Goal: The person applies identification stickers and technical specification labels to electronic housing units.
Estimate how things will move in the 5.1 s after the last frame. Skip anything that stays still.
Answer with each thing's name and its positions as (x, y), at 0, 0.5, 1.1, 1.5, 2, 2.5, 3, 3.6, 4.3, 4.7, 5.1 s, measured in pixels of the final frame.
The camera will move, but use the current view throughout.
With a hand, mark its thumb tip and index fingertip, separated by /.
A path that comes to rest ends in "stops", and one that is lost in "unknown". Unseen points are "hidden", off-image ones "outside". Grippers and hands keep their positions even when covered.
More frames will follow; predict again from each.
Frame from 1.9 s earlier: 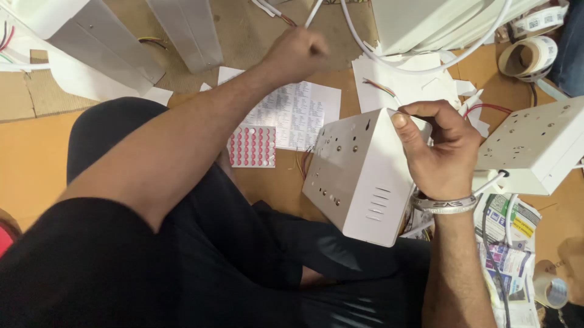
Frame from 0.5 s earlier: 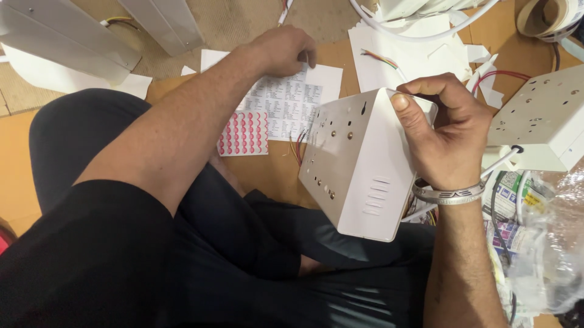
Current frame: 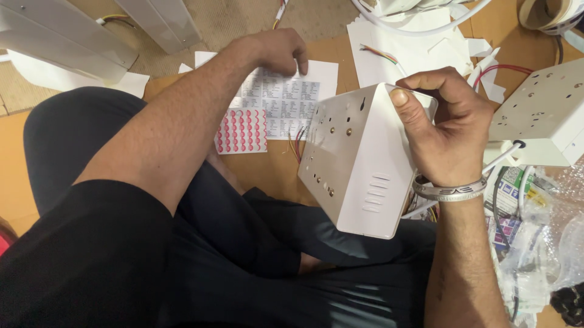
white metal housing unit: (358, 160) (357, 160) (355, 158) (357, 158) (358, 156) (357, 158) (358, 155) (355, 155) (356, 160) (351, 181) (314, 214)
sheet of specification labels: (276, 97) (275, 98) (274, 99) (266, 101) (266, 101) (266, 101) (266, 101) (266, 101) (266, 101) (270, 114) (271, 105)
left hand: (285, 71)/(301, 72) (293, 90)/(303, 74) (303, 78)/(299, 79) (284, 76)/(287, 71) (290, 77)/(290, 78) (295, 84)/(298, 79) (303, 98)/(293, 86) (303, 97)/(294, 86) (296, 83)/(305, 74) (294, 91)/(300, 78) (302, 71)/(305, 61)
right hand: (393, 94)/(404, 92) (394, 94)/(404, 90) (391, 92)/(401, 89) (390, 93)/(400, 91) (388, 91)/(399, 88) (392, 91)/(401, 84) (390, 89)/(401, 88) (390, 88)/(400, 86) (393, 91)/(402, 84) (349, 176)/(410, 120) (307, 253)/(365, 243)

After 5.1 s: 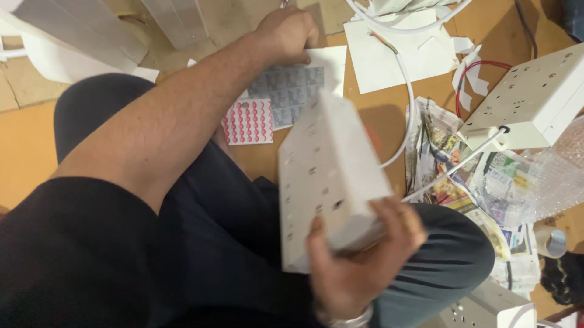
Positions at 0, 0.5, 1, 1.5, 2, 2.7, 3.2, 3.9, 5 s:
white metal housing unit: (328, 182) (294, 186) (281, 185) stops
sheet of specification labels: (278, 91) (293, 68) (313, 56) (314, 53) (311, 66) (307, 70) (306, 66) stops
small specification label: hidden hidden hidden hidden hidden hidden hidden (364, 71) (479, 48)
orange U-shaped template: hidden (364, 138) (364, 138) (364, 138) (364, 138) (364, 138) (364, 138) (364, 138) (354, 149)
left hand: (304, 63)/(307, 52) (322, 36)/(323, 29) (343, 17)/(347, 2) (349, 58)/(350, 50) (345, 67)/(340, 64) (341, 62)/(336, 61) (338, 49)/(333, 47) (361, 67)/(353, 66) (348, 136)/(355, 130)
right hand: (320, 222)/(375, 207) (291, 244)/(320, 220) (357, 74)/(355, 60) (348, 75)/(346, 68) (352, 74)/(348, 69) (349, 75)/(346, 67) (349, 76)/(346, 69) (372, 59)/(360, 70) (486, 66)/(478, 62)

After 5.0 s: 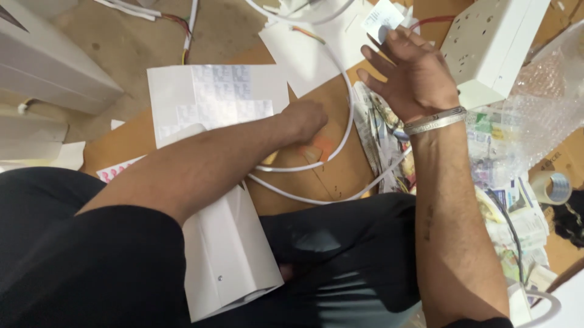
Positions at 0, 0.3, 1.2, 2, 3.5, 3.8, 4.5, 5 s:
white metal housing unit: (226, 241) (226, 241) (228, 197) (230, 186) (253, 190) (253, 193) (252, 194) (261, 193)
small specification label: (383, 20) (369, 19) (369, 36) (301, 72) (305, 96) (308, 97) (315, 98) (284, 190)
orange U-shaped template: (318, 148) (332, 113) (308, 90) (217, 134) (243, 143) (246, 143) (252, 149) (271, 155)
left hand: (309, 136)/(314, 128) (318, 103)/(318, 100) (226, 122)/(228, 120) (224, 138)/(223, 112) (233, 144)/(254, 115) (228, 137)/(256, 117) (255, 142)/(263, 121) (270, 153)/(278, 125)
right hand: (395, 36)/(389, 33) (367, 59)/(378, 24) (341, 88)/(367, 44) (242, 139)/(310, 75) (283, 137)/(309, 100) (282, 135)/(310, 104) (291, 142)/(322, 105) (296, 192)/(309, 159)

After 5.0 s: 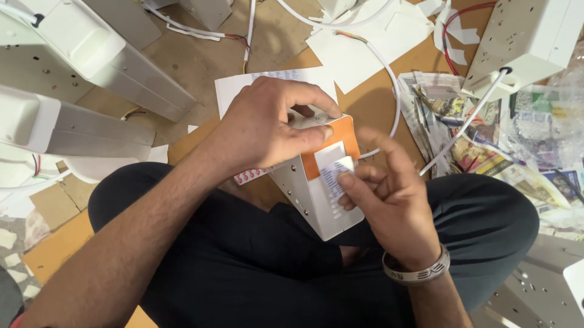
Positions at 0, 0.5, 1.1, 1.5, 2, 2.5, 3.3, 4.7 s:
white metal housing unit: (318, 180) (320, 181) (322, 179) (323, 180) (322, 182) (323, 183) (324, 184) (295, 150)
small specification label: (339, 177) (333, 166) (330, 161) (330, 161) (331, 162) (331, 163) (332, 167) (285, 125)
left hand: (328, 139)/(333, 116) (330, 138)/(332, 117) (327, 133)/(330, 114) (331, 136)/(332, 115) (331, 138)/(332, 116) (331, 139)/(332, 118) (334, 142)/(335, 122) (267, 68)/(270, 40)
right hand: (350, 177)/(360, 147) (343, 167)/(377, 120) (342, 160)/(373, 116) (340, 159)/(372, 116) (341, 159)/(371, 116) (340, 160)/(370, 117) (334, 159)/(364, 115) (304, 162)/(326, 117)

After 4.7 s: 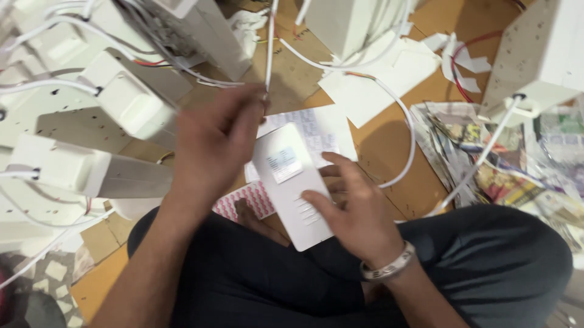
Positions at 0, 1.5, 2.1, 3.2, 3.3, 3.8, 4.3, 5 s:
white metal housing unit: (294, 187) (267, 185) (269, 185) (326, 131) (332, 128) (328, 141) (320, 141) (312, 143)
small specification label: (285, 164) (265, 158) (268, 160) (334, 105) (340, 101) (343, 112) (344, 113) (331, 115)
orange U-shaped template: hidden (147, 161) (147, 165) (263, 159) (272, 156) (267, 159) (281, 162) (260, 164)
left hand: (264, 116)/(266, 93) (200, 115)/(213, 98) (200, 117)/(214, 100) (276, 116)/(289, 102) (282, 119)/(294, 105) (272, 138)/(266, 150) (306, 125)/(310, 105) (294, 123)/(295, 107)
right hand: (302, 198)/(324, 155) (253, 194)/(255, 148) (257, 204)/(262, 155) (302, 176)/(344, 145) (313, 164)/(348, 144) (317, 176)/(357, 145) (298, 181)/(336, 96) (291, 182)/(316, 130)

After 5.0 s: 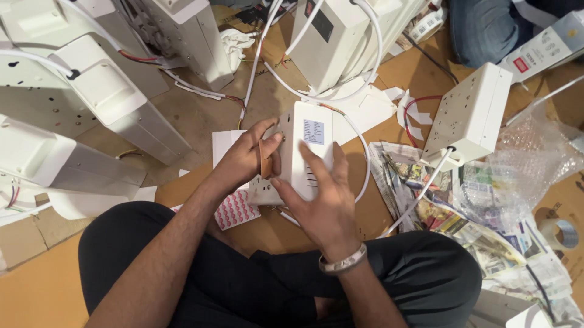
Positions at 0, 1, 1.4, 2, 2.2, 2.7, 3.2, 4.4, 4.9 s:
white metal housing unit: (294, 155) (295, 163) (279, 156) (256, 156) (260, 155) (306, 162) (308, 166) (360, 186) (358, 184)
small specification label: (314, 132) (331, 137) (290, 131) (257, 131) (262, 130) (360, 138) hidden (397, 153) (396, 151)
orange U-shaped template: (266, 159) (239, 205) (232, 217) (220, 216) stops
left hand: (279, 134)/(278, 121) (247, 217)/(242, 209) (249, 205)/(238, 190) (230, 212)/(231, 202) (235, 211)/(233, 200) (250, 172)/(246, 171) (251, 165)/(254, 174) (240, 224)/(248, 219) (225, 189)/(228, 186)
right hand: (272, 188)/(302, 142) (302, 189)/(347, 160) (253, 200)/(318, 155) (224, 206)/(283, 155) (228, 204)/(295, 155) (337, 180)/(346, 170) (358, 179)/(360, 174) (395, 196)/(413, 184) (395, 198)/(409, 186)

